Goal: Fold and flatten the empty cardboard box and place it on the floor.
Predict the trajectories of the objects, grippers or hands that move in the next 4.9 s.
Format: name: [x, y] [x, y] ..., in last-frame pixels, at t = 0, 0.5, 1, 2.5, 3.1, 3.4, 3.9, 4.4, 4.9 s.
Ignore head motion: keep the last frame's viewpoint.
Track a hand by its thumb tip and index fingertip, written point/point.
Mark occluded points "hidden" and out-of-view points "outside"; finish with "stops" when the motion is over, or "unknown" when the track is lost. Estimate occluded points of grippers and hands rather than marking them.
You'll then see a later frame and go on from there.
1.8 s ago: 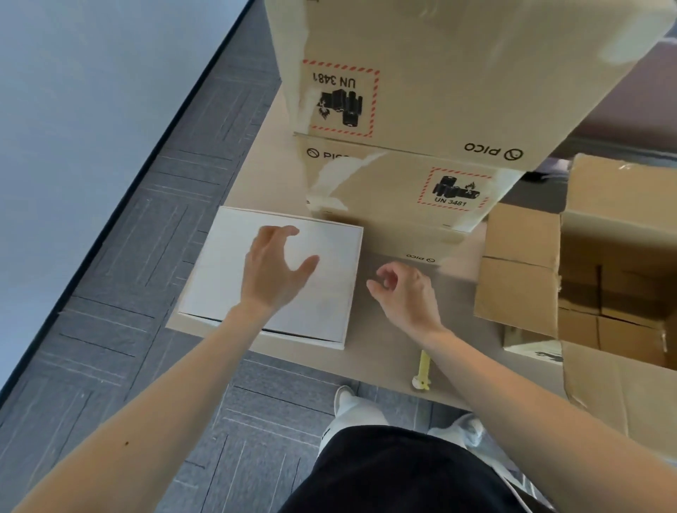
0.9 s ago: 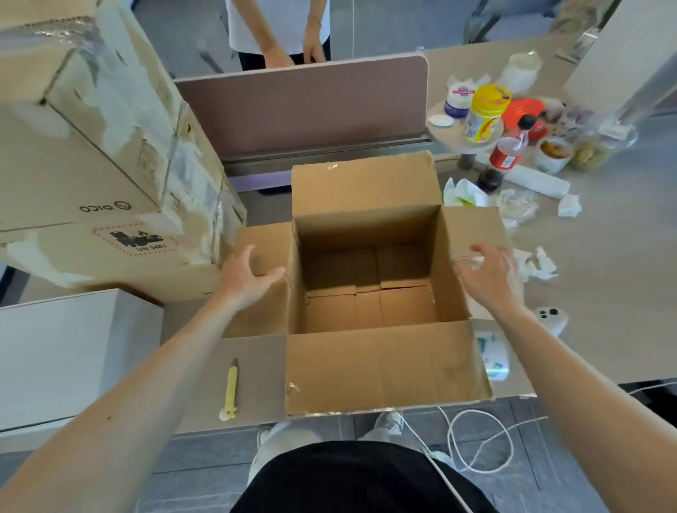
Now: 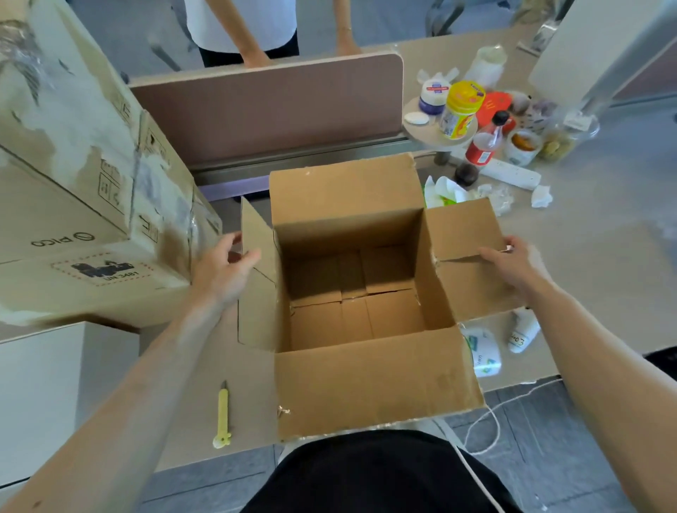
brown cardboard box: [360, 296] [359, 291] [359, 296] [360, 281] [345, 281] [350, 298] [349, 302] [354, 311] [354, 311]
yellow utility knife: [223, 416] [223, 416] [223, 416] [223, 416] [223, 416] [223, 416] [223, 416] [223, 416] [231, 397]
left hand: [258, 246]/[253, 239] [305, 276]/[286, 264] [308, 316]/[290, 309] [255, 215]/[256, 247] [242, 232]/[243, 258] [257, 245]/[251, 276] [271, 271]/[271, 277] [231, 379]/[219, 378] [234, 390]/[234, 390]
right hand: [479, 245]/[492, 242] [436, 263]/[431, 256] [433, 319]/[428, 291] [419, 209]/[429, 217] [413, 223]/[413, 206] [413, 238]/[411, 228] [396, 258]/[408, 236] [319, 301]/[318, 267] [322, 309]/[320, 274]

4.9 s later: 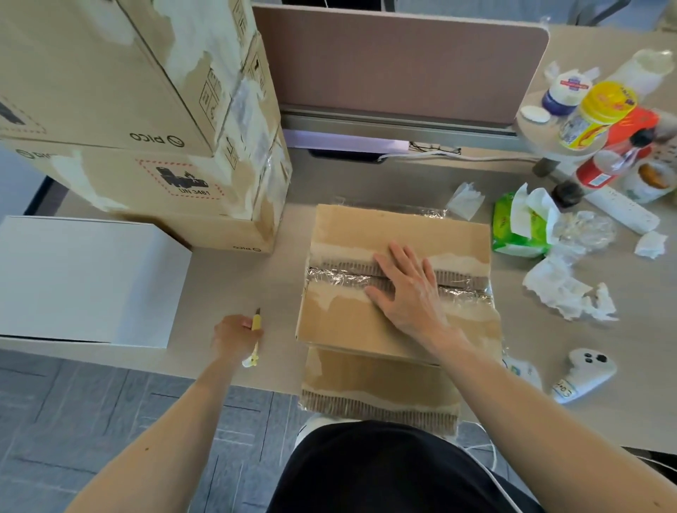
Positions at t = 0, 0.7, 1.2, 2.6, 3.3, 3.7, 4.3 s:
yellow utility knife: [255, 336] [327, 280] [344, 261] [398, 276] [444, 287] [506, 294] [531, 298]
left hand: [259, 332]/[259, 331] [328, 269]/[311, 259] [320, 272]/[311, 243] [330, 287]/[326, 247] [424, 310]/[409, 240] [425, 311]/[410, 239] [431, 314]/[412, 240]
right hand: [368, 285]/[376, 250] [334, 267]/[319, 269] [345, 263]/[340, 268] [402, 268]/[404, 279] [444, 278]/[441, 282] [502, 279]/[495, 287] [523, 290]/[516, 297]

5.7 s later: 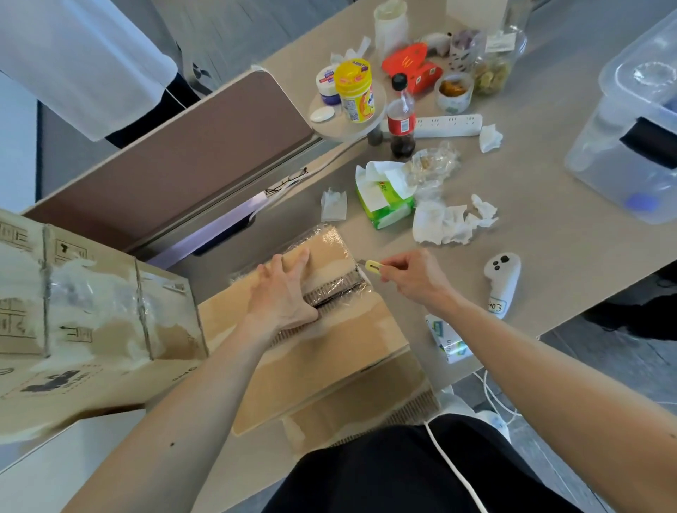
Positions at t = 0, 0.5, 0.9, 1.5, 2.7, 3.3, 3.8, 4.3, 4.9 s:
yellow utility knife: [378, 269] [378, 278] [388, 294] [407, 302] [191, 363] [189, 374] [184, 376] [183, 377] [187, 387]
left hand: [311, 314]/[303, 251] [312, 314]/[304, 251] [312, 314]/[304, 250] [312, 316]/[303, 251] [199, 351]/[211, 357] [193, 367]/[207, 386] [199, 366]/[187, 394] [199, 372]/[178, 400] [202, 382]/[180, 408]
right hand: [382, 268]/[378, 277] [385, 279]/[383, 290] [394, 294]/[392, 307] [418, 303]/[415, 316] [218, 355]/[232, 350] [281, 416]/[242, 355] [270, 418]/[248, 355] stops

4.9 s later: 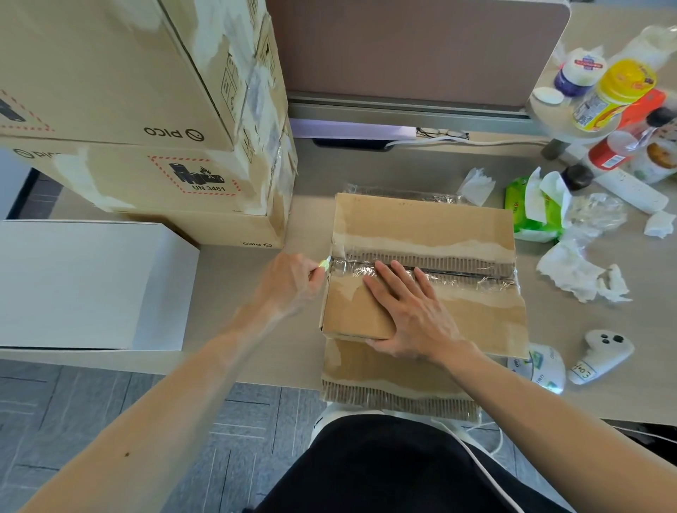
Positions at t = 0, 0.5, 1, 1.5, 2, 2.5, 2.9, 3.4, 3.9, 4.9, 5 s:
yellow utility knife: [322, 267] [328, 294] [288, 288] [279, 354] [282, 358] stops
left hand: [315, 268]/[297, 280] [327, 288]/[301, 312] [286, 287]/[290, 308] [276, 357]/[275, 354] [295, 294]/[282, 308] [389, 253]/[403, 196] [391, 255]/[404, 196] [388, 271]/[406, 195] [414, 186]/[405, 185] [405, 280]/[398, 269] [397, 288]/[385, 278]
right hand: [365, 340]/[367, 273] [366, 340]/[367, 275] [363, 339]/[368, 272] [371, 329]/[378, 279] [406, 300]/[421, 271] [405, 302]/[423, 269] [418, 297]/[451, 274] [474, 346]/[481, 328] [467, 330]/[503, 287] [437, 298]/[434, 260] [436, 300]/[430, 271]

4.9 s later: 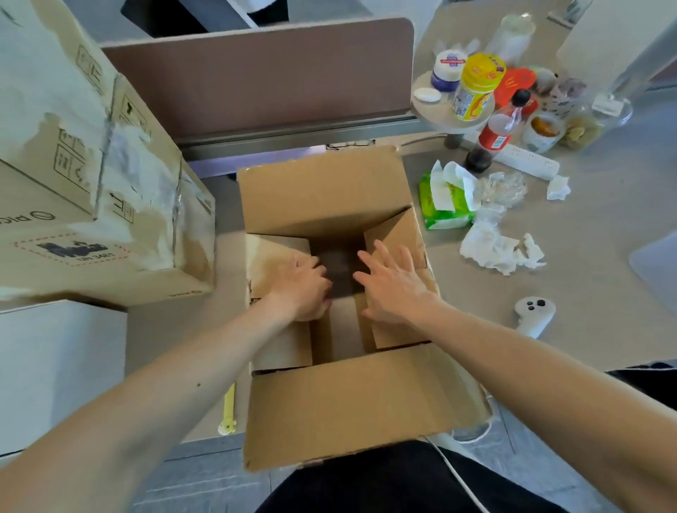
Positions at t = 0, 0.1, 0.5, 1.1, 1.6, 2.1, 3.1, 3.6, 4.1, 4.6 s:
brown cardboard box: [342, 305] [340, 302] [342, 299] [353, 286] [350, 283] [357, 282] [359, 254] [336, 264] [343, 226] [349, 258]
left hand: [330, 296]/[325, 287] [326, 305]/[316, 298] [327, 287]/[310, 294] [252, 271]/[246, 267] [258, 239]/[223, 219] [260, 206]/[254, 220] [342, 186]/[352, 184] [359, 203]/[375, 192] [339, 175]/[317, 182] [278, 216]/[280, 206]
right hand: [360, 307]/[352, 271] [363, 309]/[354, 281] [367, 312]/[367, 293] [436, 238]/[427, 224] [478, 258]/[523, 236] [459, 288]/[457, 306] [412, 204]/[407, 213] [335, 237]/[372, 176] [401, 235]/[423, 226] [421, 269]/[420, 276]

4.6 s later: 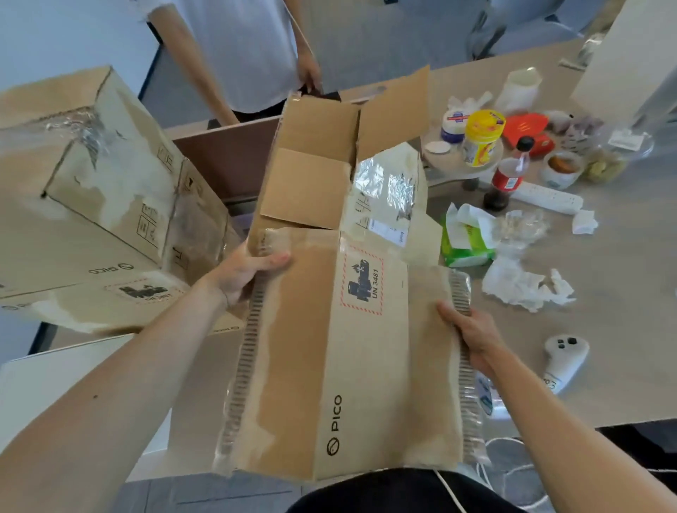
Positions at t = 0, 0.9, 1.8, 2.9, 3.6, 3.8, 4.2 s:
brown cardboard box: [360, 296] [374, 337] [376, 324] [365, 318] [365, 316] [363, 316] [367, 319]
left hand: [295, 262]/[298, 253] [305, 330]/[297, 327] [344, 254]/[335, 238] [349, 299]/[337, 281] [348, 299]/[336, 280] [346, 327]/[333, 302] [358, 383]/[341, 351]
right hand: [433, 306]/[435, 314] [440, 323]/[448, 331] [387, 249]/[398, 245] [391, 296]/[400, 276] [393, 297]/[400, 277] [391, 327]/[395, 300] [407, 384]/[414, 350]

